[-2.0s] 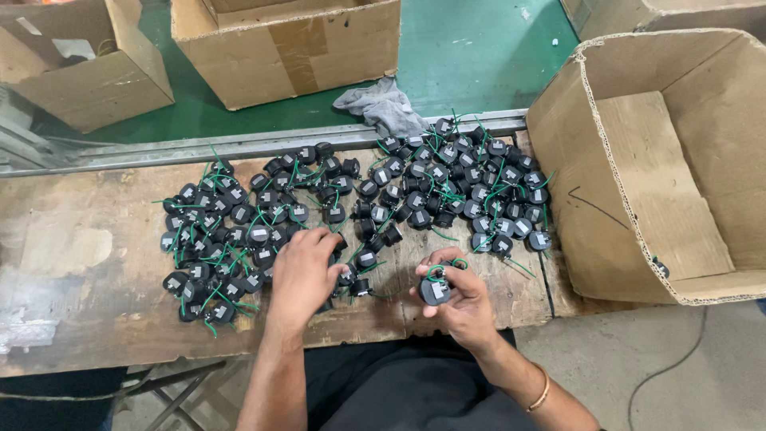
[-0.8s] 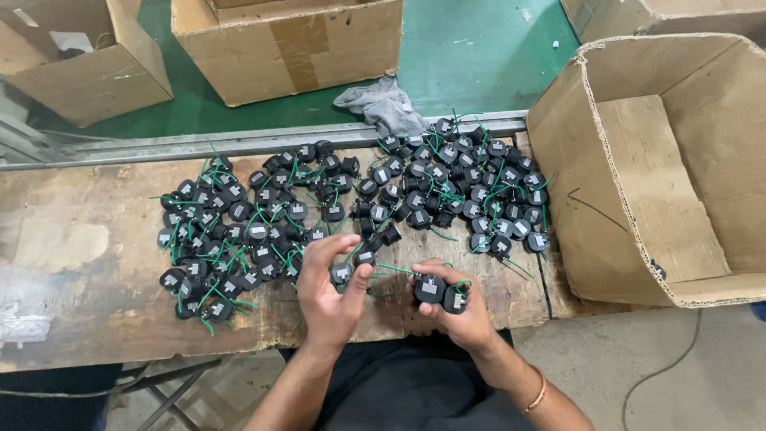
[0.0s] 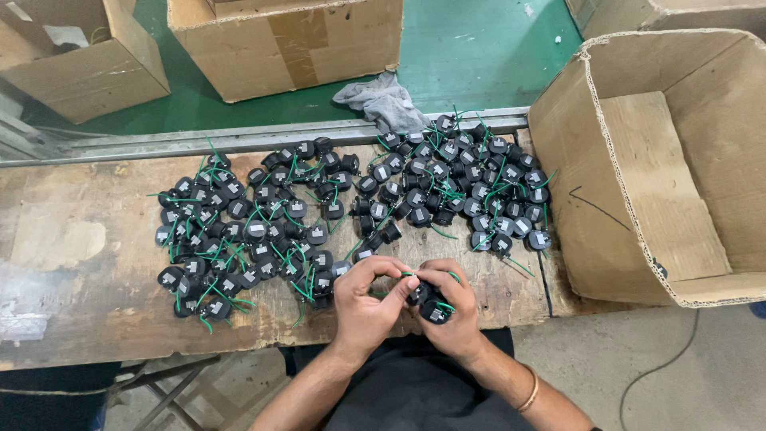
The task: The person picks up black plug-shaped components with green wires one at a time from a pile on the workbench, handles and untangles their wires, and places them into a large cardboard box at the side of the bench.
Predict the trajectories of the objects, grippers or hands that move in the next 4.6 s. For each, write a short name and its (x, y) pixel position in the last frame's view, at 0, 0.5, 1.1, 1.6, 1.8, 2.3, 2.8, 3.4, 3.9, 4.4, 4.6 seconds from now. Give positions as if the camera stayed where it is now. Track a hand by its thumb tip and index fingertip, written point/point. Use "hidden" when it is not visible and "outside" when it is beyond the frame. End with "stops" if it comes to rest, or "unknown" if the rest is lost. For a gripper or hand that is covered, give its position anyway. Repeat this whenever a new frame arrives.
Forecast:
bunch of black components with green wires: (434, 308) (464, 282) (460, 265) (442, 270) (444, 279) (448, 291) (459, 272) (439, 260) (452, 269) (455, 280) (446, 273)
black component with green wire: (333, 210) (333, 210) (338, 214) (416, 279) (418, 289) (415, 297) (447, 275) (426, 249) (438, 252) (438, 262) (429, 255)
black component with green wire: (341, 181) (341, 181) (341, 181) (341, 181) (341, 181) (341, 181) (341, 181) (395, 255) (426, 276) (417, 283) (422, 285)
left hand: (415, 279)/(400, 276) (314, 205)/(295, 192) (327, 212)/(337, 209) (409, 259)/(414, 252) (420, 266)/(423, 258) (420, 288)/(402, 275) (329, 210)/(336, 192) (370, 247)/(375, 243) (395, 274)/(414, 263) (418, 272)/(400, 266) (422, 273)/(404, 270)
right hand: (410, 302)/(417, 274) (444, 293)/(454, 260) (462, 275)/(461, 240) (435, 284)/(430, 249) (430, 296)/(427, 258) (424, 308)/(430, 275) (466, 285)/(459, 248) (450, 276)/(446, 237) (431, 285)/(462, 244) (425, 292)/(457, 263) (430, 295)/(452, 251)

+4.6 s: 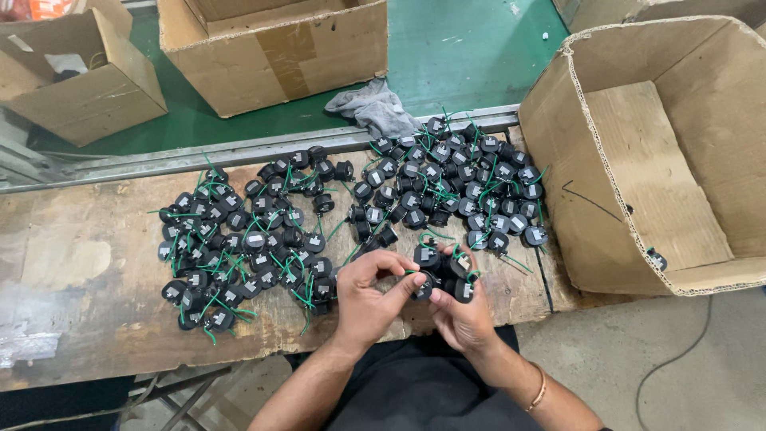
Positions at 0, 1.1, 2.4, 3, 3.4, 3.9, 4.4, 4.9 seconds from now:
bunch of black components with green wires: (446, 273) (659, 227) hidden hidden hidden hidden hidden hidden
bunch of black components with green wires: hidden hidden (407, 286) (414, 287) (456, 267) (439, 281) (408, 298) (423, 304)
left hand: (422, 275)/(404, 272) (339, 235)/(342, 210) (389, 261)/(398, 252) (407, 274)/(403, 271) (365, 278)/(368, 259) (370, 282)/(363, 273) (396, 279)/(397, 274) (405, 306)/(410, 294)
right hand: (432, 295)/(451, 251) (645, 238)/(636, 212) (411, 301)/(400, 274) (418, 300)/(413, 269) (435, 276)/(463, 228) (427, 283)/(420, 268) (408, 321)/(403, 266) (399, 324)/(411, 305)

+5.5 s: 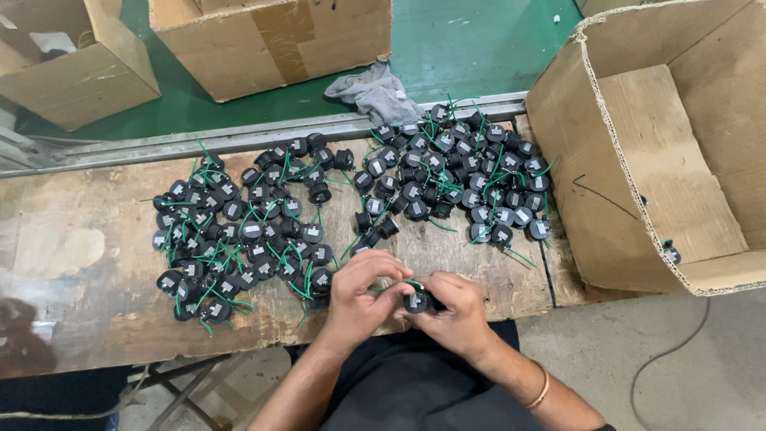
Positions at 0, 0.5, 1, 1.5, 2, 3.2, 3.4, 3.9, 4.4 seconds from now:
bunch of black components with green wires: (419, 300) (434, 294) (438, 282) (418, 295) (422, 286) (433, 289) (444, 292) (435, 320) (440, 297)
black component with green wire: hidden hidden hidden (347, 248) (347, 248) (388, 251) (425, 282) (408, 317) (415, 289)
left hand: (409, 285)/(394, 277) (372, 293)/(371, 284) (369, 269)/(365, 256) (408, 278)/(403, 262) (410, 285)/(398, 276) (388, 268)/(384, 251) (418, 298)/(416, 291) (402, 266)/(424, 261) (399, 289)/(404, 278)
right hand: (399, 313)/(416, 288) (405, 323)/(438, 290) (411, 294)/(427, 254) (401, 314)/(397, 285) (403, 300)/(411, 278) (426, 301)/(408, 269) (420, 301)/(416, 277) (409, 336)/(414, 296) (411, 309)/(414, 279)

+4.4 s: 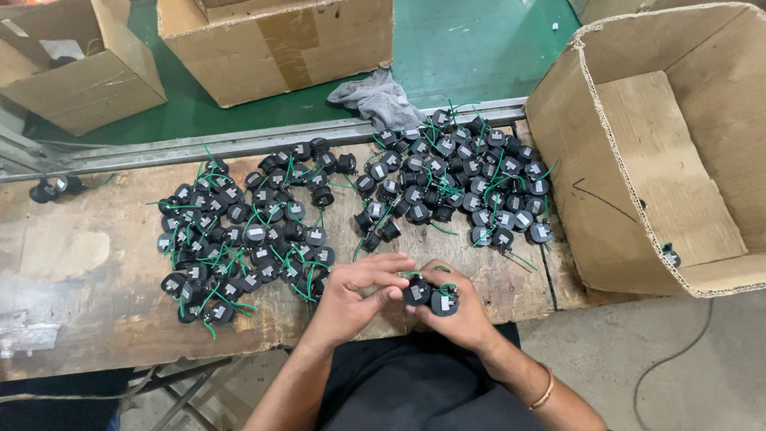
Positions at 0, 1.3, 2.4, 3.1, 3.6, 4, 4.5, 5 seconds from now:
bunch of black components with green wires: (442, 300) (711, 255) hidden hidden hidden hidden hidden hidden
black component with green wire: (416, 292) (683, 231) hidden hidden hidden hidden hidden hidden
bunch of black components with green wires: hidden hidden (423, 295) (427, 297) (443, 286) (444, 285) (438, 291) (434, 290)
black component with green wire: (371, 242) (371, 242) (371, 242) (371, 242) (374, 243) (386, 240) (426, 289) (424, 292)
left hand: (400, 292)/(405, 281) (367, 262)/(347, 224) (417, 284)/(415, 280) (430, 295)/(415, 286) (383, 262)/(369, 234) (376, 265)/(380, 233) (406, 269)/(402, 241) (415, 294)/(418, 282)
right hand: (413, 312)/(415, 283) (649, 242)/(689, 222) (459, 306)/(467, 253) (422, 313)/(419, 281) (435, 293)/(426, 270) (423, 298)/(423, 256) (427, 307)/(425, 274) (420, 303)/(425, 277)

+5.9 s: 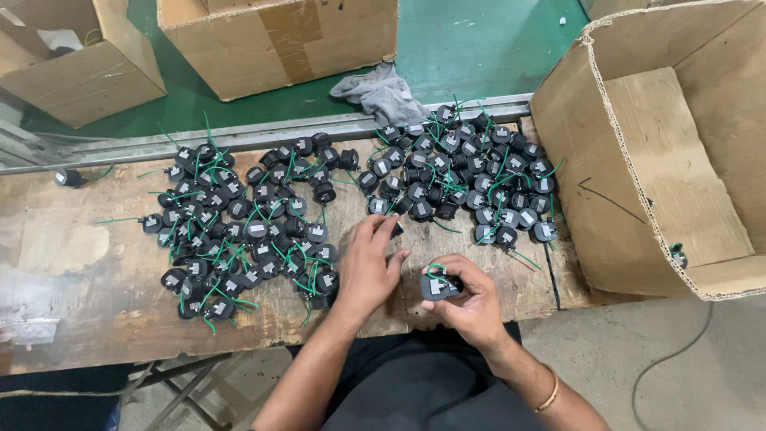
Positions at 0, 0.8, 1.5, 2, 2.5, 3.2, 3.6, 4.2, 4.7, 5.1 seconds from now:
bunch of black components with green wires: (439, 285) (441, 272) (422, 308) (437, 288) (438, 298) (462, 279) (449, 300) (449, 295) (455, 292) (463, 287)
black component with green wire: (394, 229) (387, 249) (416, 310) (434, 288) hidden hidden hidden hidden hidden hidden
black component with green wire: hidden (403, 217) (403, 217) (403, 217) (403, 217) (427, 263) (433, 290) (436, 278) (443, 285) (453, 282)
left hand: (406, 254)/(395, 220) (394, 261)/(382, 241) (418, 272)/(423, 254) (424, 297)/(420, 286) (411, 246)/(404, 236) (415, 274)/(421, 264) (421, 273)/(423, 250) (433, 286)/(423, 275) (397, 226)/(385, 206) (381, 232)/(377, 210)
right hand: (423, 305)/(432, 275) (430, 290)/(436, 241) (409, 327)/(407, 297) (418, 299)/(422, 280) (414, 309)/(425, 291) (444, 289)/(439, 253) (420, 310)/(427, 284) (426, 293)/(435, 267) (430, 297)/(439, 274) (441, 297)/(445, 272)

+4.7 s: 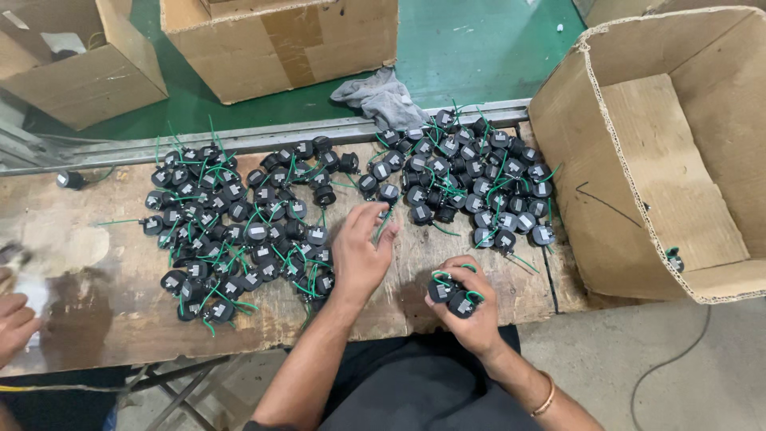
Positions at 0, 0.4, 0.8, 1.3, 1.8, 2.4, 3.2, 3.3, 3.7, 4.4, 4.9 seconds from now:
bunch of black components with green wires: (454, 296) (462, 290) (461, 278) (461, 280) (459, 286) (460, 283) (497, 293) (595, 296) (700, 235) hidden hidden
black component with green wire: (378, 218) (378, 223) (371, 242) (438, 286) (443, 294) (441, 290) hidden hidden hidden hidden hidden
black component with green wire: (388, 193) (388, 193) (391, 236) (397, 238) (397, 238) (397, 238) (397, 238) (397, 238) (398, 238) (399, 268) (427, 301)
left hand: (396, 229)/(385, 209) (381, 235)/(376, 214) (397, 244)/(379, 236) (442, 303)/(417, 288) (404, 274)/(415, 266) (424, 294)/(422, 281) (388, 277)/(380, 266) (373, 265)/(367, 254) (403, 255)/(402, 238) (395, 265)/(394, 259) (419, 290)/(419, 282)
right hand: (429, 300)/(438, 277) (440, 301)/(444, 275) (459, 285)/(456, 259) (456, 295)/(450, 263) (460, 302)/(451, 264) (456, 295)/(452, 259) (474, 307)/(485, 274) (563, 302)/(589, 281) (685, 243)/(700, 215) (613, 271)/(642, 265) (417, 315)/(416, 292)

